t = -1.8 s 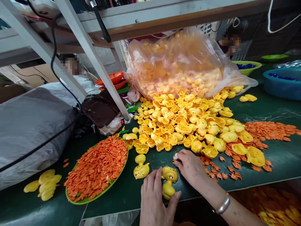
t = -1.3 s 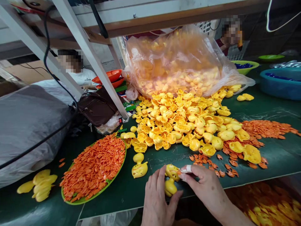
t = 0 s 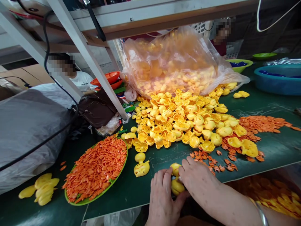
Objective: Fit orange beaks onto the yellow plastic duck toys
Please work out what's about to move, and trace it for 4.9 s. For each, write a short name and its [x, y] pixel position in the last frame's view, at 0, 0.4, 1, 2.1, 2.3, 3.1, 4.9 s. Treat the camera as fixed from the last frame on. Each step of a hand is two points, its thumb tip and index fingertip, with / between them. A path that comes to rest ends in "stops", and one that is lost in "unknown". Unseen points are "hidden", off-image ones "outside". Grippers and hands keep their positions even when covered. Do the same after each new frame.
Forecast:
yellow plastic duck shell: [176, 178] [174, 178] [169, 172] [183, 173] [184, 173] [183, 174] hidden
yellow plastic duck shell: [141, 166] [141, 166] [141, 166] [141, 166] [141, 166] [141, 166] [166, 174]
small orange plastic piece: hidden hidden [207, 163] [197, 165] [193, 168] [188, 174] hidden
left hand: [184, 190]/[174, 170] [180, 191]/[174, 170] [176, 182]/[165, 165] [181, 181]/[178, 162] [181, 182]/[179, 162] [181, 184]/[180, 163] [169, 176]/[164, 163]
right hand: [188, 178]/[185, 176] [186, 183]/[185, 192] [210, 161]/[211, 165] [203, 165]/[199, 169] [197, 167]/[194, 173] [192, 170]/[197, 176] [225, 179]/[224, 178]

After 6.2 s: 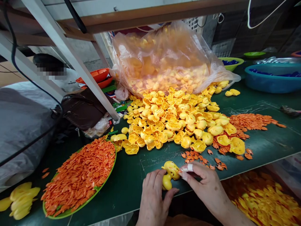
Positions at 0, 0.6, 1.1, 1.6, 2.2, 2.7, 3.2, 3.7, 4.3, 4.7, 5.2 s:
yellow plastic duck shell: [170, 174] [171, 177] [171, 178] [167, 172] [158, 171] [158, 171] [168, 176] [168, 179] [169, 180] [165, 173] [159, 171]
small orange plastic piece: [180, 171] hidden hidden hidden [160, 163] [161, 164] hidden hidden hidden hidden hidden
small orange plastic piece: hidden hidden hidden hidden hidden [215, 146] [181, 178] [176, 177] [170, 175] [167, 174] [163, 172]
left hand: [174, 188]/[167, 171] [177, 191]/[167, 169] [174, 191]/[168, 169] [173, 190]/[170, 170] [160, 180]/[154, 163] [159, 181]/[154, 164] [170, 184]/[166, 165] [172, 186]/[165, 166] [172, 188]/[167, 169] [169, 180]/[166, 162] [164, 174]/[157, 159]
right hand: [183, 172]/[180, 173] [178, 175]/[174, 179] [182, 179]/[178, 178] [171, 183]/[173, 191] [224, 149]/[225, 151] [216, 146]/[217, 151] [180, 173]/[179, 176] [179, 176]/[177, 178] [180, 179]/[181, 186] [175, 173]/[176, 180] [177, 168]/[182, 171]

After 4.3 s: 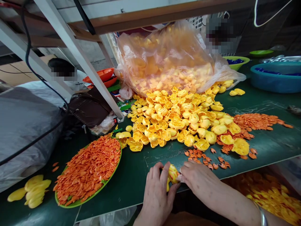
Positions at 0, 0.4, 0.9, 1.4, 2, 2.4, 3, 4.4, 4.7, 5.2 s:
yellow plastic duck shell: [172, 176] [169, 169] [163, 167] [152, 166] [146, 164] stops
yellow plastic duck shell: hidden hidden [186, 138] [187, 140] [170, 166] [168, 167] [168, 167] [173, 174] stops
small orange plastic piece: [174, 171] [170, 170] [166, 168] [156, 165] [152, 164] [152, 164] [152, 164] [152, 164] [152, 164] hidden
small orange plastic piece: hidden hidden hidden hidden hidden [187, 153] [179, 158] hidden [178, 170] hidden
left hand: [175, 183]/[170, 165] [172, 176]/[169, 159] [167, 170]/[161, 156] [156, 168]/[148, 155] [170, 176]/[169, 172] [168, 181]/[167, 171] [167, 180]/[166, 169] [175, 185]/[172, 165] [178, 184]/[171, 164] [174, 185]/[171, 164]
right hand: [183, 176]/[184, 182] [178, 170]/[179, 176] [180, 165]/[185, 167] [192, 149]/[191, 149] [175, 186]/[171, 188] [190, 154]/[188, 155] [182, 158]/[179, 159] [180, 172]/[176, 177] [184, 171]/[178, 171] [187, 175]/[183, 174]

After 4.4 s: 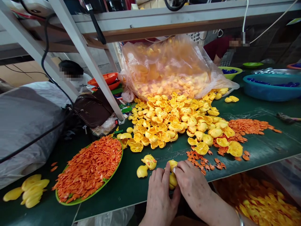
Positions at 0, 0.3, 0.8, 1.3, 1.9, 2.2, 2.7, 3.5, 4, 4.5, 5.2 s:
yellow plastic duck shell: [173, 174] [173, 174] [172, 174] [172, 172] [167, 168] [164, 165] [164, 164] [171, 168] [172, 168] stops
small orange plastic piece: hidden [177, 170] hidden hidden hidden [165, 158] [165, 157] hidden hidden hidden hidden
small orange plastic piece: hidden hidden hidden hidden hidden hidden [218, 152] [181, 161] [177, 165] hidden hidden
left hand: [174, 185]/[171, 165] [177, 183]/[171, 164] [173, 185]/[170, 165] [174, 183]/[170, 163] [173, 182]/[174, 177] [167, 175]/[162, 157] [166, 174]/[160, 155] [173, 173]/[170, 156] [172, 174]/[171, 158] [174, 176]/[173, 160] [175, 177]/[173, 161]
right hand: [179, 173]/[175, 177] [183, 171]/[177, 171] [186, 174]/[182, 173] [183, 174]/[181, 173] [176, 177]/[177, 180] [191, 163]/[194, 168] [221, 152]/[221, 155] [182, 163]/[179, 157] [180, 166]/[175, 166] [180, 169]/[180, 174] [180, 171]/[181, 176]

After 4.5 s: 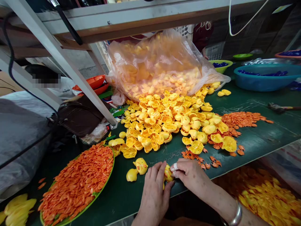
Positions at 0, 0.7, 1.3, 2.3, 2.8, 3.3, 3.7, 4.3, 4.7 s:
yellow plastic duck shell: hidden hidden hidden hidden [140, 141] [152, 179] [157, 182] [169, 179] [169, 179]
small orange plastic piece: hidden hidden hidden hidden hidden [196, 172] [191, 178] [191, 183] [174, 179]
left hand: [170, 181]/[168, 164] [171, 182]/[168, 164] [141, 178]/[137, 166] [155, 178]/[154, 167] [146, 144]/[145, 141] [146, 173]/[143, 166] [151, 185]/[157, 173] [169, 191]/[165, 174] [176, 191]/[167, 173]
right hand: [175, 172]/[176, 178] [176, 174]/[177, 180] [173, 177]/[178, 184] unknown

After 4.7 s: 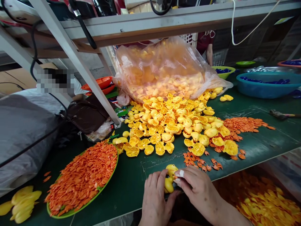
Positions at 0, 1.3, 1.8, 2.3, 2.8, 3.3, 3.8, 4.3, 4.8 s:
yellow plastic duck shell: [170, 178] [164, 172] [159, 172] [156, 170] [157, 168] [156, 169] [158, 166] [156, 170] [161, 171]
small orange plastic piece: [175, 178] hidden [160, 169] [158, 165] [159, 164] [158, 164] [158, 166] [159, 167] hidden
small orange plastic piece: hidden hidden hidden hidden hidden hidden [192, 161] [171, 178] [173, 170]
left hand: [176, 190]/[169, 172] [167, 182]/[167, 172] [161, 183]/[158, 173] [158, 179]/[154, 168] [158, 180]/[153, 168] [158, 180]/[153, 168] [165, 182]/[165, 170] [171, 183]/[172, 180] [161, 177]/[158, 162]
right hand: [179, 177]/[175, 180] [175, 172]/[175, 179] [183, 165]/[189, 171] [215, 161]/[214, 160] [214, 146]/[215, 147] [213, 145]/[213, 148] [192, 160]/[189, 159] [173, 178]/[172, 175] [174, 168]/[172, 170]

